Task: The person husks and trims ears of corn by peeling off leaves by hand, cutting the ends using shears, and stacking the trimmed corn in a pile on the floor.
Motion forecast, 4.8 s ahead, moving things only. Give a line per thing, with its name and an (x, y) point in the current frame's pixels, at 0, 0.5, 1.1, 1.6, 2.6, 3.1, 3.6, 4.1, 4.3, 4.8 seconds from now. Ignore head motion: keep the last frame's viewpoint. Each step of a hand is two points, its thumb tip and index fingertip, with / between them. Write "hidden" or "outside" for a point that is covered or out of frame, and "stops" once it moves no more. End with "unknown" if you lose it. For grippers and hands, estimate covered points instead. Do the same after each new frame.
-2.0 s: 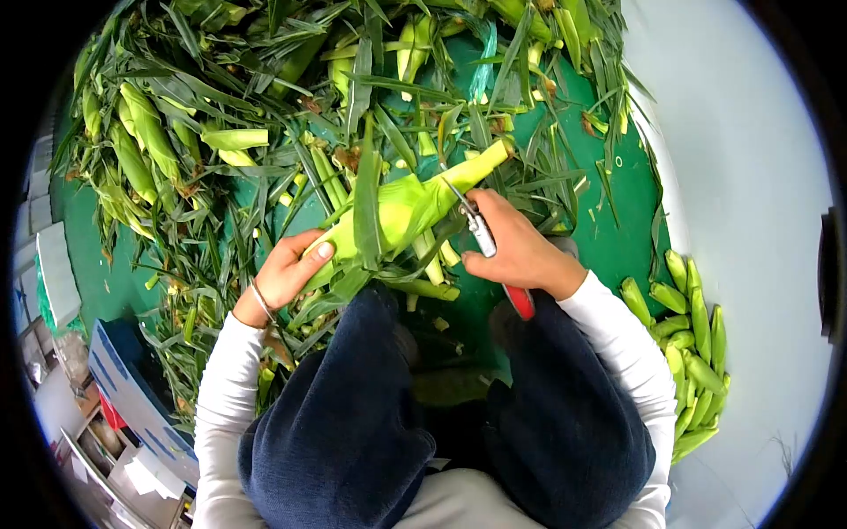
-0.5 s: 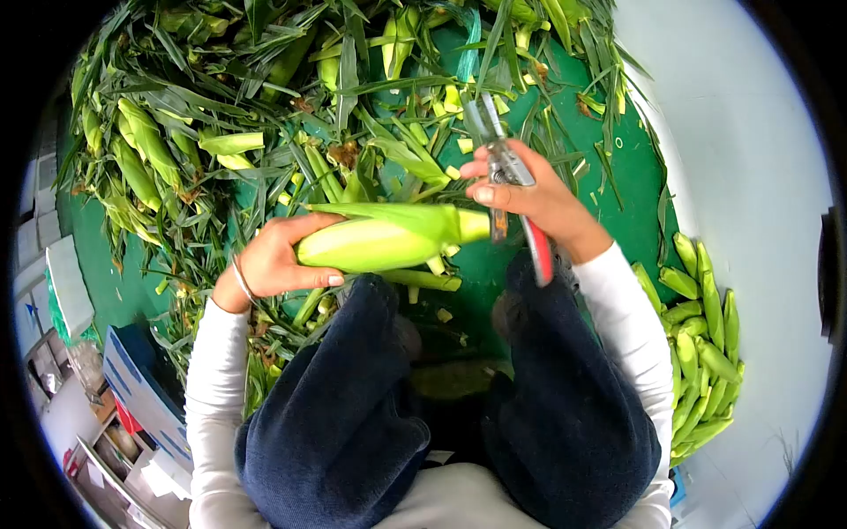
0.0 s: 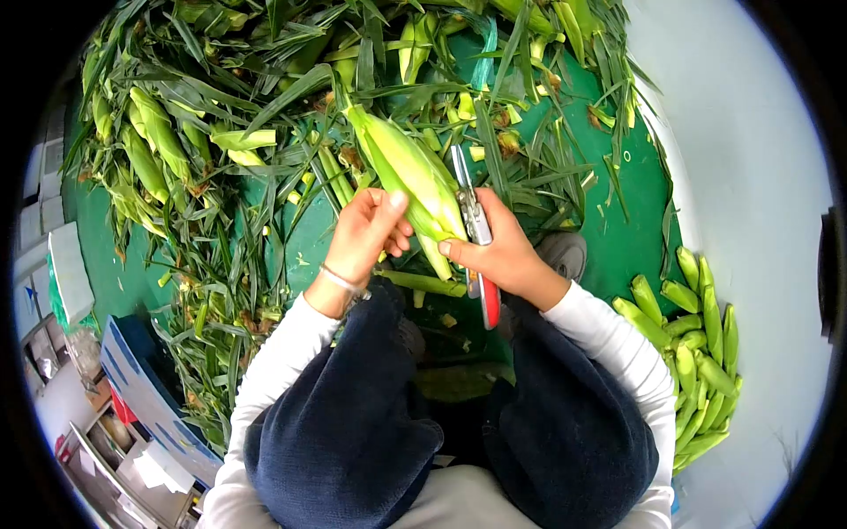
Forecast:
red-handled pruning shears: (478, 231) (470, 248) (487, 217) (506, 195) (506, 218) (513, 236) (508, 228) (469, 230) (494, 226) (481, 224)
ear of corn in pale green husk: (410, 179) (401, 201) (400, 201) (433, 252) (395, 193) (448, 207) (399, 191) (393, 180) (392, 183) (370, 154)
left hand: (399, 201)/(394, 209) (361, 157)/(384, 157) (411, 221)/(407, 170) (434, 203)/(447, 200) (351, 140)/(377, 142) (410, 158)/(421, 158) (352, 140)/(369, 141) (370, 130)/(357, 132) (338, 138)/(356, 132) (305, 146)/(320, 147)
right hand: (442, 244)/(454, 200) (441, 272)/(446, 227) (477, 233)/(472, 199) (483, 207)/(496, 184) (475, 212)/(481, 191) (478, 217)/(473, 203) (488, 233)/(479, 209) (454, 250)/(465, 213) (471, 233)/(471, 209) (464, 234)/(472, 187)

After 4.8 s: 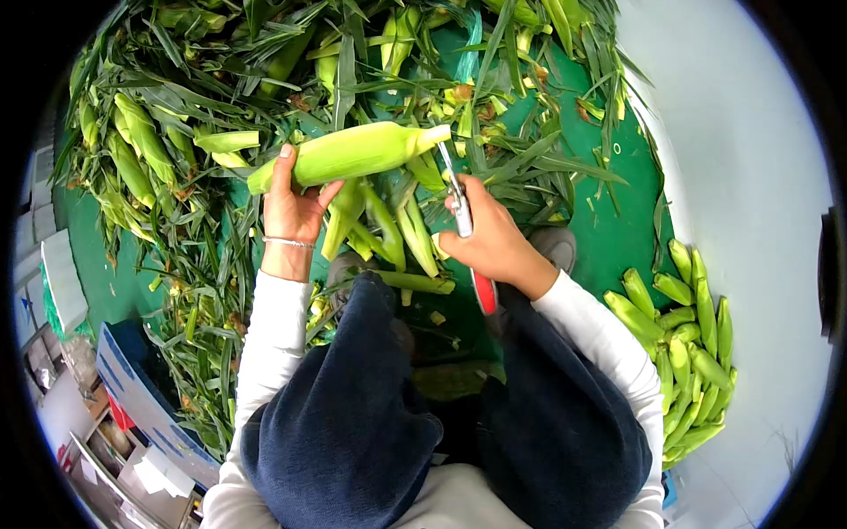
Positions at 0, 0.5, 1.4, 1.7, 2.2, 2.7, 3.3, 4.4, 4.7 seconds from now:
red-handled pruning shears: (464, 222) (495, 212) (695, 417) (657, 410) (681, 363) (708, 283) (346, 175) (368, 223) (305, 240)
ear of corn in pale green husk: (351, 153) (360, 169) (722, 413) (723, 379) hidden hidden hidden hidden hidden
ear of corn with brown silk: hidden hidden hidden hidden hidden hidden (178, 180) (266, 248) (260, 261)
left hand: (284, 148)/(300, 148) (306, 149)/(323, 153) (486, 199)/(527, 164) (364, 208)/(374, 171) (232, 364)/(211, 353) (141, 264)/(137, 255) (186, 212)/(192, 205) (246, 289)/(232, 263) (245, 295)/(239, 249)
right hand: (447, 233)/(455, 185) (466, 218)/(473, 191) (715, 423)/(711, 417) (676, 399)/(670, 392) (664, 365)/(656, 364) (705, 250)/(702, 254) (323, 201)/(329, 171) (355, 242)/(346, 210) (295, 261)/(286, 203)

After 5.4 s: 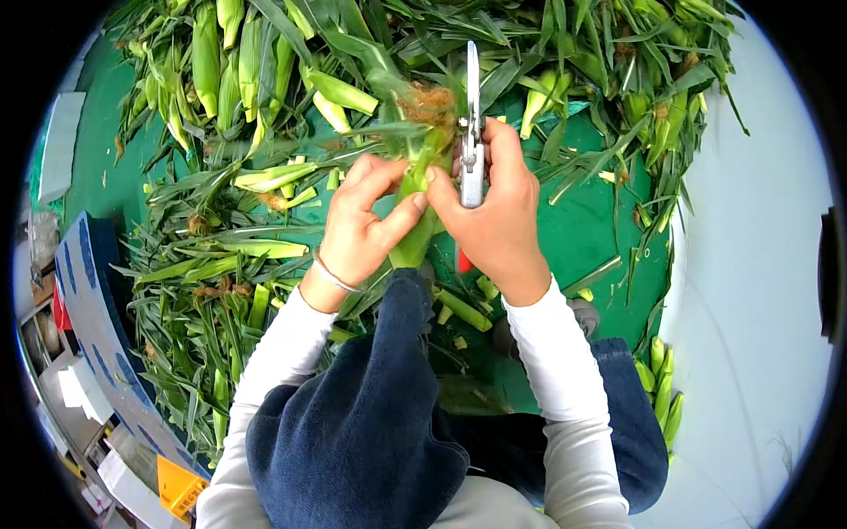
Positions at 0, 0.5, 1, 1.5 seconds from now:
red-handled pruning shears: (471, 159) (459, 185) (467, 206) hidden
ear of corn with brown silk: (416, 205) (395, 217) (413, 195) (199, 476)
left hand: (413, 195)/(406, 170) (383, 161)/(395, 164) (399, 275)/(373, 219) (196, 479)/(201, 465)
right hand: (437, 173)/(468, 131) (446, 161)/(448, 138) (474, 160)/(454, 144) (449, 225)/(442, 220)

